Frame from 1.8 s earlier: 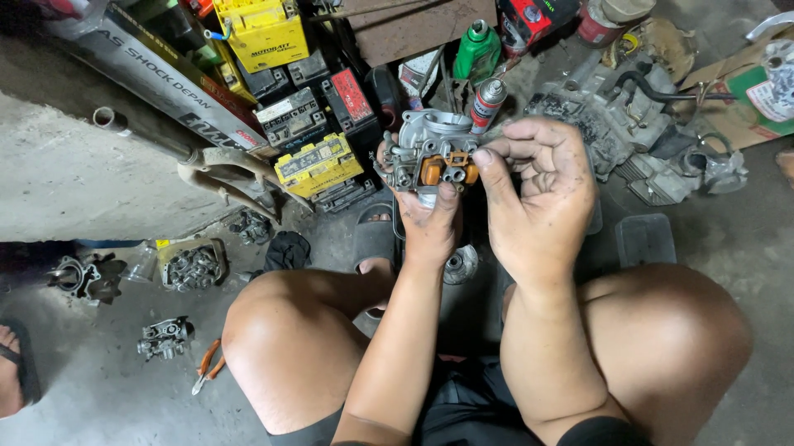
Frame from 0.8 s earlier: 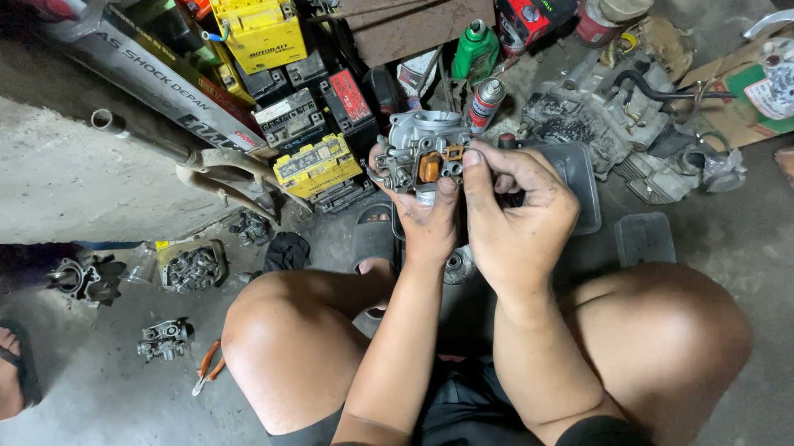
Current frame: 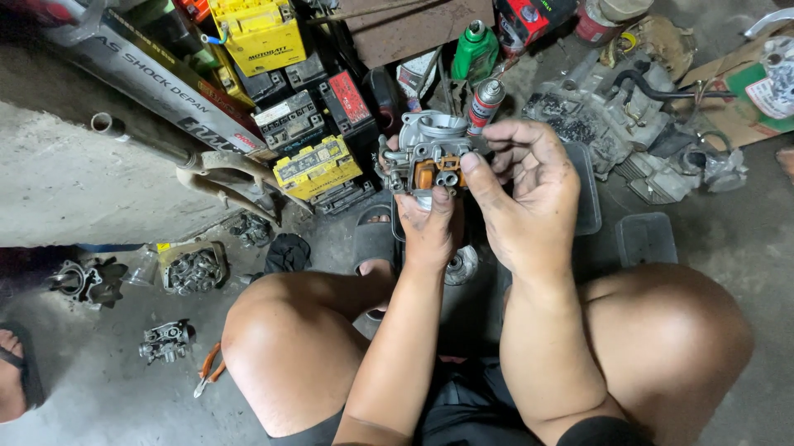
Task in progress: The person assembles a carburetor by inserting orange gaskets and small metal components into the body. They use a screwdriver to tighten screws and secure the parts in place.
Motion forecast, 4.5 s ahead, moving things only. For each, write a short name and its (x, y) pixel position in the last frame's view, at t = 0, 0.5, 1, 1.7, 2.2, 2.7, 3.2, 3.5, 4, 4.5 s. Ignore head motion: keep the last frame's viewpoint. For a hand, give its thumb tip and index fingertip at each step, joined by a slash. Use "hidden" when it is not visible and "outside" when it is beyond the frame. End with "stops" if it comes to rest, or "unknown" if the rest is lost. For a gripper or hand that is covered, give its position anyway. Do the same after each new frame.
carburetor body with orange float: (429, 157) (436, 156) (425, 156) (412, 158) (413, 157) (437, 143) (462, 140) (467, 136) (479, 134) (480, 136)
silver metal carburetor bowl cover: hidden hidden hidden hidden (536, 180) (534, 177) (532, 176) (536, 174) (542, 167) (556, 165)
left hand: (456, 184)/(398, 143) (449, 190)/(401, 136) (442, 165)/(417, 143) (437, 152)/(395, 137) (415, 154)/(390, 143) (434, 139)/(423, 127) (453, 135)/(455, 142) (458, 121)/(459, 133) (471, 121)/(472, 132) (471, 129)/(472, 132)
right hand: (469, 152)/(490, 133) (457, 160)/(478, 116) (438, 169)/(458, 119) (457, 150)/(438, 113) (459, 139)/(441, 115) (499, 124)/(497, 109) (525, 186)/(548, 163) (522, 189)/(540, 165) (526, 175)/(542, 162) (621, 150)/(621, 146)

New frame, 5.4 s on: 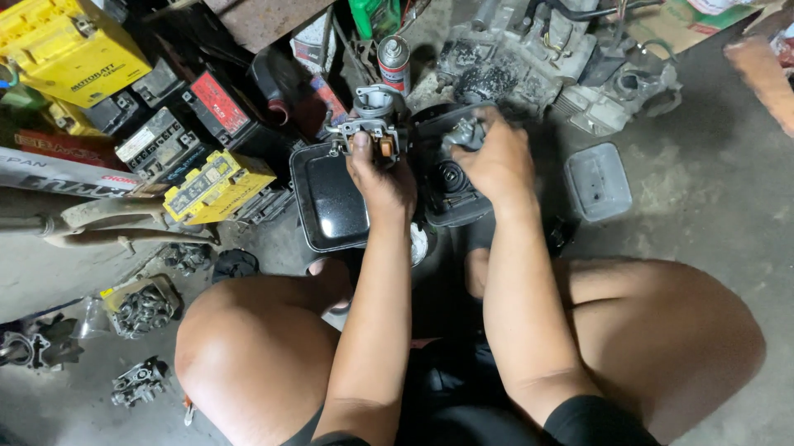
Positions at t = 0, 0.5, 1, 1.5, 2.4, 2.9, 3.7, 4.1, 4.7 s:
carburetor body with orange float: (372, 128) (383, 120) (354, 120) (340, 118) (340, 126) (337, 132) stops
red and black screwdriver: (410, 146) (410, 146) (410, 146) (467, 112) (464, 123) (452, 134) (475, 141) stops
silver metal carburetor bowl cover: (464, 135) (480, 137) (459, 141) stops
round black rubber diaphragm: (450, 178) (450, 178) (450, 178) (450, 178) (450, 178) (440, 178) (466, 154) (492, 171) (493, 178)
left hand: (361, 131)/(362, 118) (367, 109)/(376, 121) (337, 112)/(348, 113) (320, 114)/(333, 117) (323, 122)/(333, 127) (322, 126)/(332, 135) (324, 130)/(333, 133) stops
right hand: (453, 152)/(475, 121) (469, 160)/(474, 121) (418, 181)/(423, 152) (458, 144)/(475, 131) (462, 150)/(490, 117) (449, 186)/(450, 184) (481, 160)/(481, 155) (492, 176)/(491, 172) (446, 169)/(448, 159)

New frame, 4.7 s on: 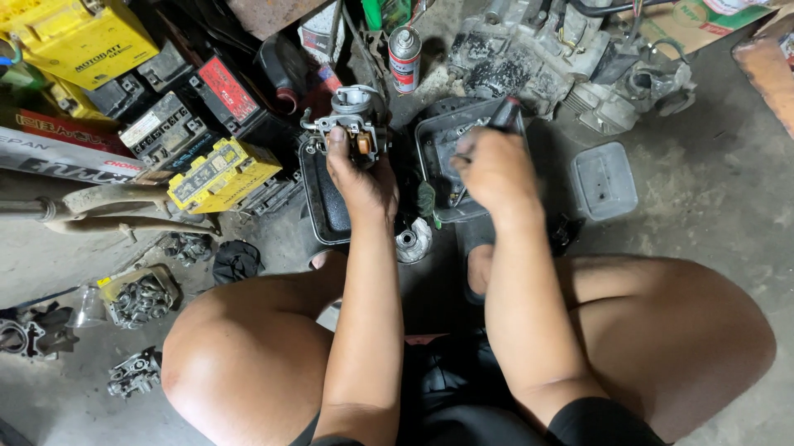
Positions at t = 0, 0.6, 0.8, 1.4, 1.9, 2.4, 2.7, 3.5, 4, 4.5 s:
carburetor body with orange float: (351, 128) (368, 128) (368, 127) (375, 133) (338, 145) (292, 162) (279, 171) (285, 174) (311, 169) (318, 168)
small metal screw: hidden hidden hidden (455, 112) (393, 130) (310, 175) (273, 188) (275, 197) (316, 185) hidden
left hand: (338, 125)/(345, 126) (355, 126)/(356, 124) (353, 126)/(355, 124) (368, 128)/(362, 128) (333, 137)/(316, 137) (289, 164)/(260, 161) (291, 160)/(260, 174) (295, 161)/(261, 178) (330, 168)/(285, 172) (343, 169)/(298, 178)
right hand: (456, 164)/(458, 154) (443, 168)/(437, 170) (438, 176)/(436, 171) (460, 118)/(450, 106) (403, 134)/(396, 120) (310, 173)/(312, 162) (272, 185)/(273, 184) (282, 188)/(272, 194) (326, 183)/(322, 178) (347, 172)/(354, 154)

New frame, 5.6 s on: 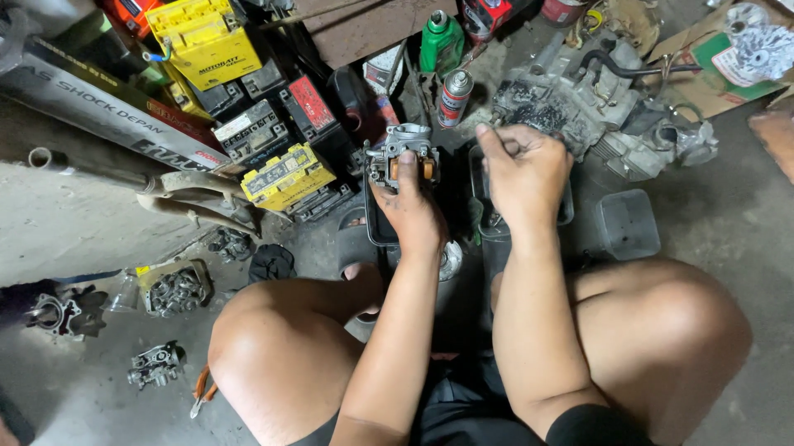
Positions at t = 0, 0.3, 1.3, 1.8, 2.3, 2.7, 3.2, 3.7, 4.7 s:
carburetor body with orange float: (403, 159) (421, 158) (467, 156) (438, 155) (380, 162) (359, 167) (363, 169) (361, 168) (393, 167)
red and black screwdriver: (495, 219) (495, 219) (609, 152) (633, 143) hidden hidden (376, 242) (385, 216) (380, 173)
left hand: (409, 142)/(377, 146) (431, 146)/(401, 147) (476, 142)/(430, 163) (450, 144)/(405, 167) (375, 155)/(362, 130) (350, 167)/(336, 193) (365, 168)/(332, 196) (356, 168)/(331, 189) (391, 150)/(387, 159)
right hand: (483, 128)/(484, 134) (527, 137)/(550, 128) (519, 169)/(547, 157) (550, 134)/(577, 123) (489, 145)/(523, 89) (466, 165)/(480, 124) (452, 180)/(490, 147) (470, 175)/(510, 138) (459, 142)/(477, 111)

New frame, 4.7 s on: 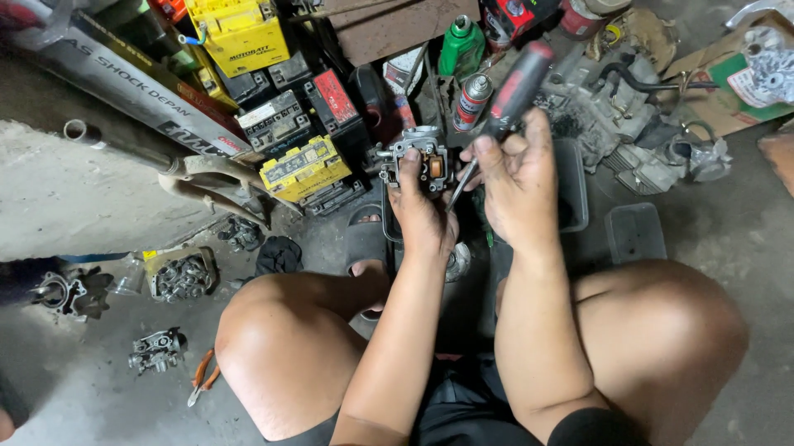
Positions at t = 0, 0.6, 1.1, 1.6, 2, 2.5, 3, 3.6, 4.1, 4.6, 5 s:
carburetor body with orange float: (416, 161) (427, 154) (440, 150) (458, 148) (470, 153) (483, 160) (466, 160) (435, 154) (397, 157) (382, 159) (381, 159)
red and black screwdriver: (506, 109) (512, 113) (563, 121) (535, 135) (555, 162) stops
small brass jet: hidden hidden hidden hidden hidden hidden hidden (477, 154) (442, 174) (405, 174) (396, 183)
left hand: (416, 144)/(409, 153) (428, 135)/(424, 149) (438, 132)/(438, 145) (462, 134)/(448, 143) (472, 137)/(459, 150) (491, 147)/(459, 152) (470, 142)/(453, 148) (436, 136)/(417, 146) (402, 147)/(372, 147) (393, 149)/(363, 154) (400, 145)/(366, 150)
right hand: (484, 139)/(503, 110) (480, 137)/(475, 131) (521, 148)/(529, 144) (490, 173)/(501, 162) (499, 191)/(506, 182) (513, 208)/(506, 210) (521, 212)/(515, 210) (484, 152)/(480, 132) (427, 176)/(442, 163) (403, 172)/(412, 166) (399, 177)/(395, 180)

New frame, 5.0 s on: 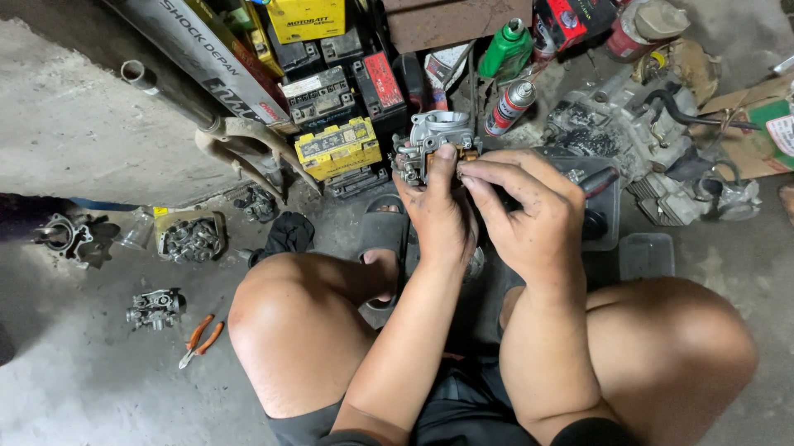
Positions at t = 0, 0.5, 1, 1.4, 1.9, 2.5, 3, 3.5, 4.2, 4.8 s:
carburetor body with orange float: (435, 149) (453, 149) (461, 145) (474, 146) (477, 148) (504, 153) (489, 156) (469, 152) (462, 154) (453, 158)
red and black screwdriver: (597, 182) (597, 182) (597, 182) (597, 182) (597, 182) (576, 187) (602, 170) (591, 144) (676, 199) (638, 200)
small brass jet: (462, 175) (477, 176) (488, 167) (504, 172) (489, 165) (509, 165) (498, 161) (475, 161) hidden hidden
left hand: (462, 137)/(418, 137) (475, 147)/(436, 137) (480, 144)/(447, 141) (491, 141)/(463, 138) (490, 127)/(455, 133) (513, 134)/(489, 140) (505, 133)/(469, 144) (477, 133)/(468, 145) (475, 147)/(435, 149) (464, 149)/(425, 152)
right hand: (466, 169)/(461, 171) (480, 171)/(490, 176) (491, 164)/(492, 165) (509, 167)/(509, 167) (538, 154)/(535, 142) (571, 187)/(580, 195) (585, 160)/(594, 168) (570, 156)/(578, 129) (621, 199)/(653, 174) (588, 204)/(620, 176)

